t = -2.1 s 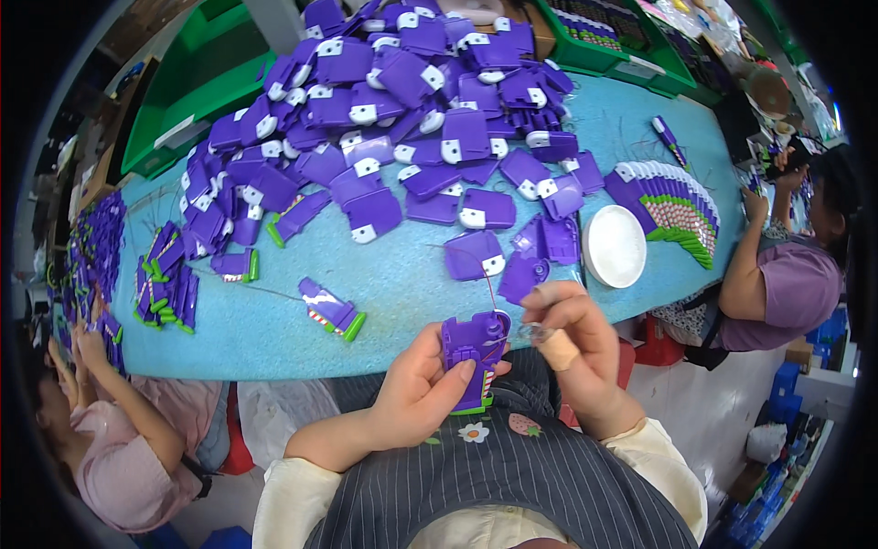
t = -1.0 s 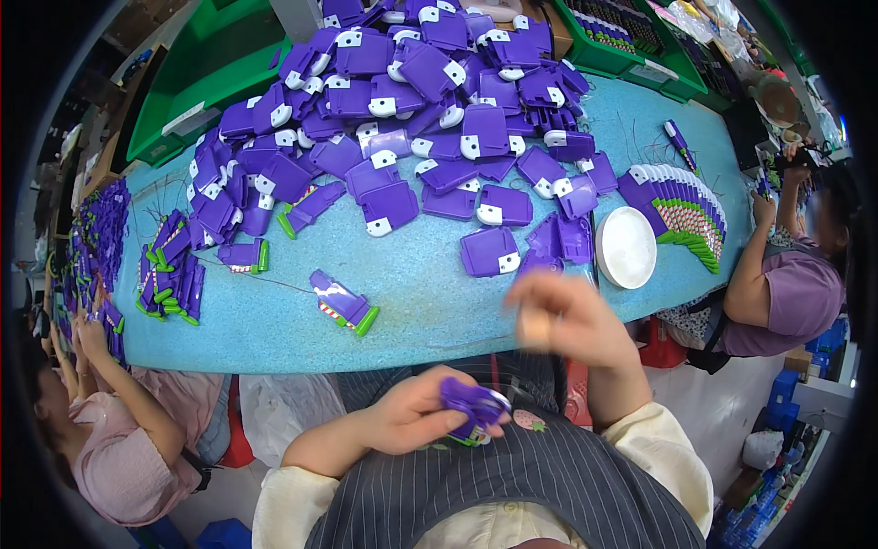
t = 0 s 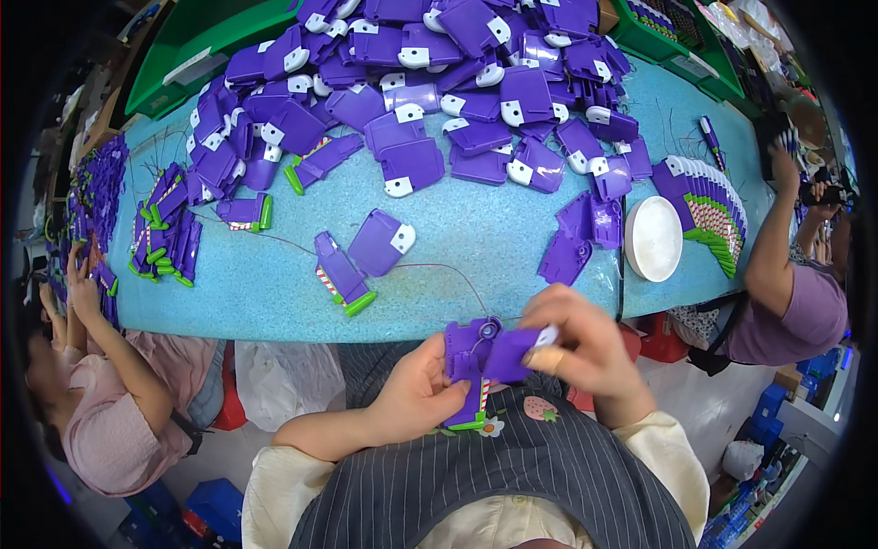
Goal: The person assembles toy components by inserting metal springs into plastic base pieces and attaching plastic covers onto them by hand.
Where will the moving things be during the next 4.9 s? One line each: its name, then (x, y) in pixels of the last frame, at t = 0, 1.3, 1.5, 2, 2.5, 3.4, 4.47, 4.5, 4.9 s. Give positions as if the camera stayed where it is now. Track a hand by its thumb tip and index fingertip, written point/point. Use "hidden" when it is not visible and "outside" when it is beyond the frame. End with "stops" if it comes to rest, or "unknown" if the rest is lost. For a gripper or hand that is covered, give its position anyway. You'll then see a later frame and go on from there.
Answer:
purple toy base with green-tipped striped wing: (468, 371) (490, 374) (498, 377) (484, 372) (459, 304) (478, 345) (680, 191) stops
purple cover with white corner: (519, 353) (502, 354) (507, 362) (492, 352) (442, 284) (481, 343) (676, 178) (672, 173) hidden
purple base shell with white corner: (381, 243) (381, 243) (381, 243) (381, 243) (381, 243) (381, 243) (387, 228) (392, 239) (505, 308)
left hand: (473, 386)/(483, 333) (492, 379)/(501, 352) (492, 384)/(499, 357) (478, 374)/(489, 348) (445, 303)/(450, 270) (481, 350)/(481, 327) (373, 261)/(367, 224) (372, 261)/(366, 227) (483, 308)/(514, 290)
right hand: (532, 353)/(527, 325) (527, 351)/(537, 326) (520, 370)/(528, 351) (505, 363)/(518, 351) (503, 365)/(503, 332) (530, 336)/(523, 273) (679, 197)/(699, 191) (680, 197)/(702, 192) (499, 344)/(523, 257)

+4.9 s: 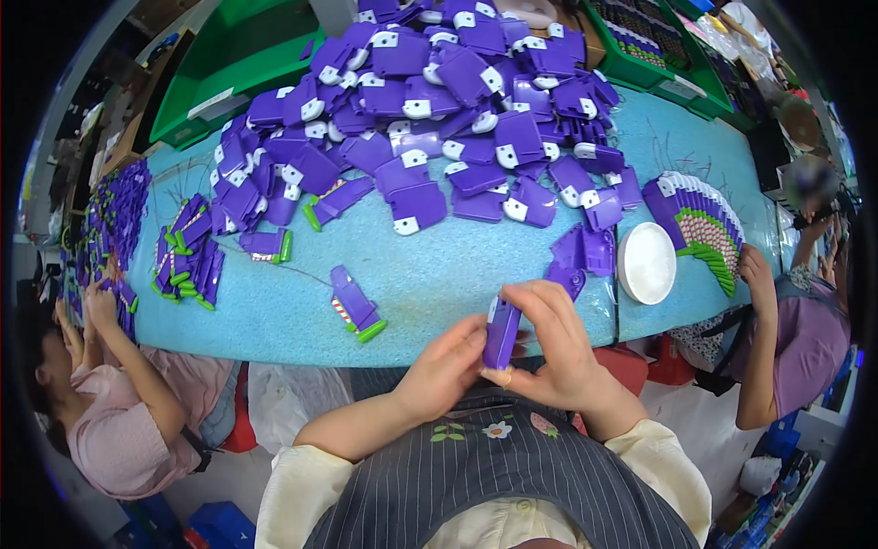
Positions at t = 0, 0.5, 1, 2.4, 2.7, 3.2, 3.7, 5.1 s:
purple base shell with white corner: (499, 334) (415, 321) (330, 324) (463, 340) (480, 364) (471, 341) (464, 334) (471, 338)
purple cover with white corner: (508, 335) (500, 300) (509, 282) stops
green-tipped purple wing with wire: (355, 303) (355, 303) (386, 309) (471, 374) (472, 373) (472, 372) (473, 371) (470, 382)
left hand: (480, 334)/(509, 318) (407, 337)/(409, 307) (321, 330)/(335, 308) (462, 359)/(468, 328) (474, 373)/(488, 344) (469, 349)/(465, 324) (466, 351)/(471, 324) (465, 358)/(480, 324)
right hand: (495, 366)/(511, 286) (508, 323)/(495, 252) (420, 355)/(400, 330) (501, 331)/(505, 316) (497, 323)/(503, 315) (488, 341)/(479, 313) (502, 334)/(491, 319) (673, 258)/(676, 260)

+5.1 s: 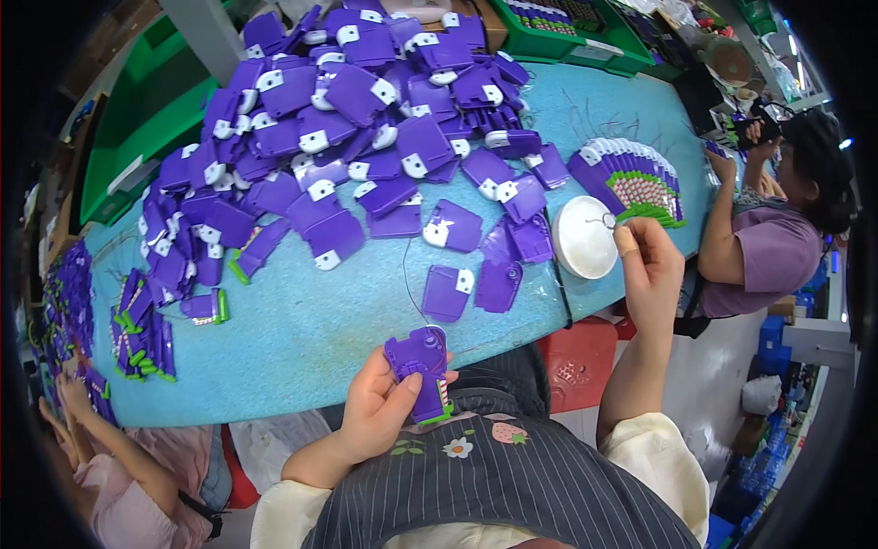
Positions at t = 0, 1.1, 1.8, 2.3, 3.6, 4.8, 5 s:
purple base shell with white corner: (417, 357) (470, 384) (409, 359) (423, 382) (434, 380) (434, 383) (458, 382)
purple cover with white corner: (447, 292) (447, 292) (447, 292) (473, 370) (435, 374) (438, 385) (462, 383)
green-tipped purple wing with wire: (431, 397) (458, 418) (440, 400) (436, 431) hidden hidden hidden
small metal spring: (606, 221) (499, 370) (420, 341) (436, 359) hidden hidden hidden
left hand: (417, 377)/(425, 340) (462, 402)/(478, 377) (416, 379)/(410, 337) (432, 414)/(434, 365) (427, 391)/(435, 366) (434, 384)/(422, 366) (450, 391)/(437, 363)
right hand: (614, 229)/(618, 230) (510, 371)/(510, 348) (438, 357)/(436, 342) (484, 371)/(481, 348) (454, 382)/(459, 364) (440, 380)/(432, 357) (471, 390)/(467, 371)

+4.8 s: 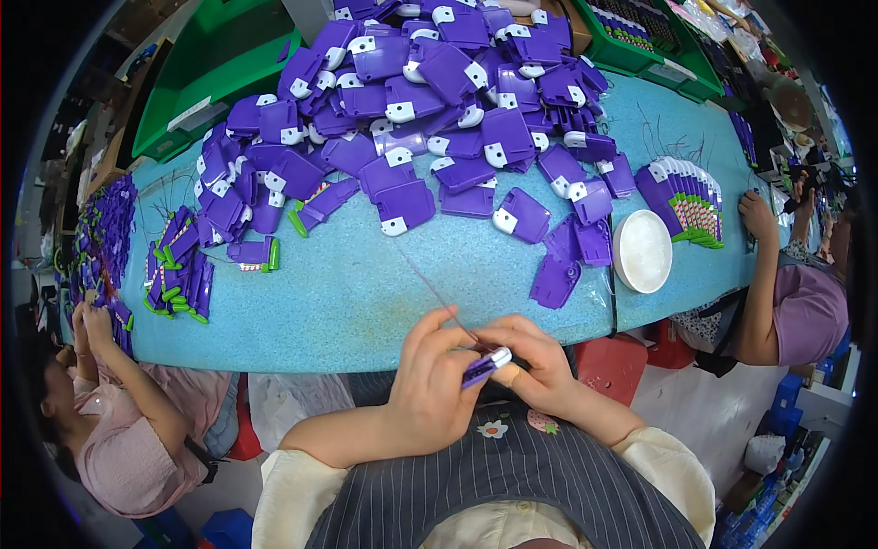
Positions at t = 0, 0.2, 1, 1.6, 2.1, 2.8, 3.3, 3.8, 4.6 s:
purple base shell with white corner: (484, 366) (508, 367) (667, 181) (658, 180) stops
purple cover with white corner: (487, 369) (511, 370) (667, 178) (658, 178) stops
purple base shell with white corner: (405, 207) (405, 207) (454, 290) (481, 336) (138, 243) (246, 255) (406, 268) (494, 348) (468, 336)
purple cover with white corner: hidden hidden hidden (490, 332) (492, 275) stops
green-tipped purple wing with wire: (254, 254) (254, 254) (254, 254) (254, 254) (254, 254) (411, 297) (468, 331) (478, 399) (475, 369)
bunch of green-tipped purple wings: (178, 266) (178, 266) (178, 266) (178, 266) (178, 266) (269, 282) (313, 275) stops
left hand: (482, 368)/(475, 348) (496, 377)/(492, 347) (442, 315)/(441, 255) (467, 369)/(475, 314) (128, 249)/(124, 241) (241, 258)/(248, 262) (398, 286)/(429, 265) (489, 349)/(506, 338) (469, 352)/(472, 322)
right hand: (486, 366)/(482, 342) (516, 380)/(516, 361) (676, 193)/(692, 186) (477, 373)/(494, 302) (395, 326)/(355, 288) (456, 337)/(443, 311) (498, 376)/(488, 334) (500, 236)/(481, 216) (507, 320)/(513, 315)

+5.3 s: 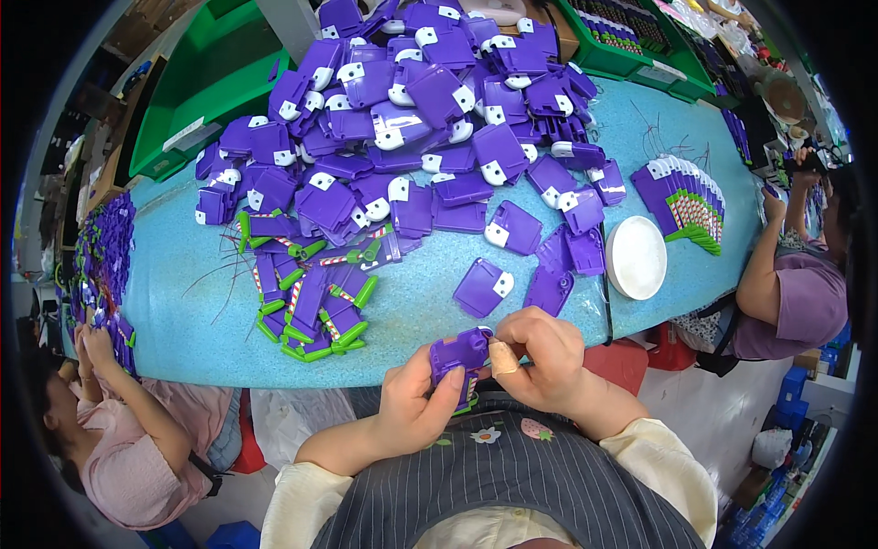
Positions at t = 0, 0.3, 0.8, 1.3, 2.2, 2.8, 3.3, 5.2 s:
purple base shell with white corner: (460, 353) (465, 355) (474, 365) (461, 345) (477, 336) (480, 371) (464, 352) (486, 359)
green-tipped purple wing with wire: (465, 390) (470, 390) hidden hidden (480, 379) (473, 406) (465, 390) (488, 405)
tangle of metal springs: hidden hidden hidden hidden hidden hidden (542, 158) (518, 263)
left hand: (458, 372)/(467, 346) (465, 375)/(470, 348) (470, 372)/(473, 341) (458, 363)/(453, 330) (473, 357)/(485, 329) (478, 388)/(491, 366) (468, 367)/(479, 345) (483, 388)/(499, 349)
right hand: (492, 343)/(504, 335) (496, 345)/(510, 339) (496, 324)/(496, 314) (482, 353)/(474, 322) (513, 330)/(513, 321) (592, 181)/(593, 177) (589, 165)/(592, 155) (541, 358)/(534, 352)

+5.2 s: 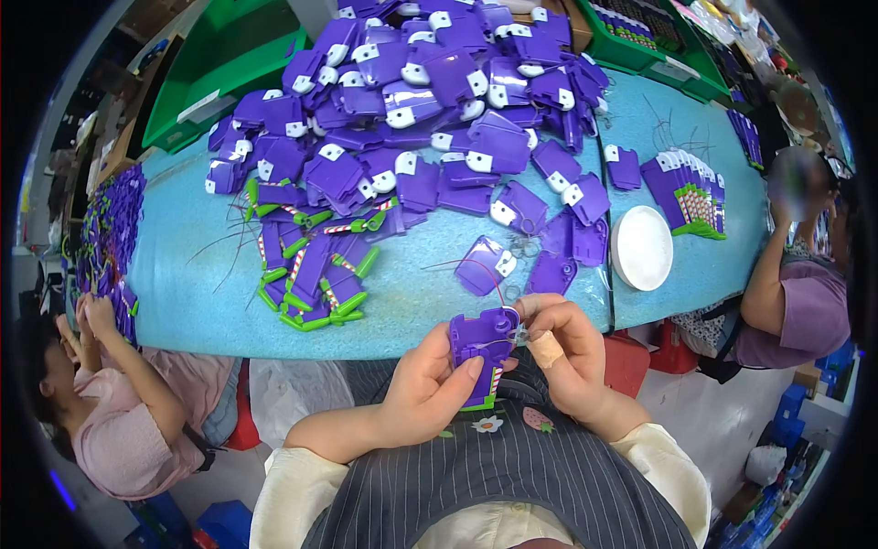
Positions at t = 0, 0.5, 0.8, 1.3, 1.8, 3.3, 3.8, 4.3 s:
purple base shell with white corner: (481, 336) (500, 377) (483, 381) (451, 332) (417, 337) (474, 367) (464, 356) (423, 315)
purple cover with white corner: (484, 265) (484, 265) (484, 265) (484, 265) (484, 265) (480, 359) (467, 351) (426, 310)
green-tipped purple wing with wire: (481, 386) (475, 413) (456, 416) (450, 399) (444, 381) (469, 406) (469, 388) (477, 338)
small metal spring: (519, 334) (524, 373) (508, 376) (465, 317) (425, 321) hidden hidden hidden
left hand: (477, 366)/(495, 328) (481, 397)/(505, 376) (470, 406)/(487, 374) (453, 352)/(445, 317) (421, 361)/(431, 324) (467, 382)/(479, 358) (459, 375)/(465, 352) (435, 337)/(438, 310)
right hand: (537, 338)/(530, 332) (532, 362)/(537, 351) (504, 359)/(506, 352) (474, 333)/(471, 310) (486, 297)/(510, 270) (492, 366)/(492, 330) (477, 363)/(490, 353) (491, 369)/(498, 342)

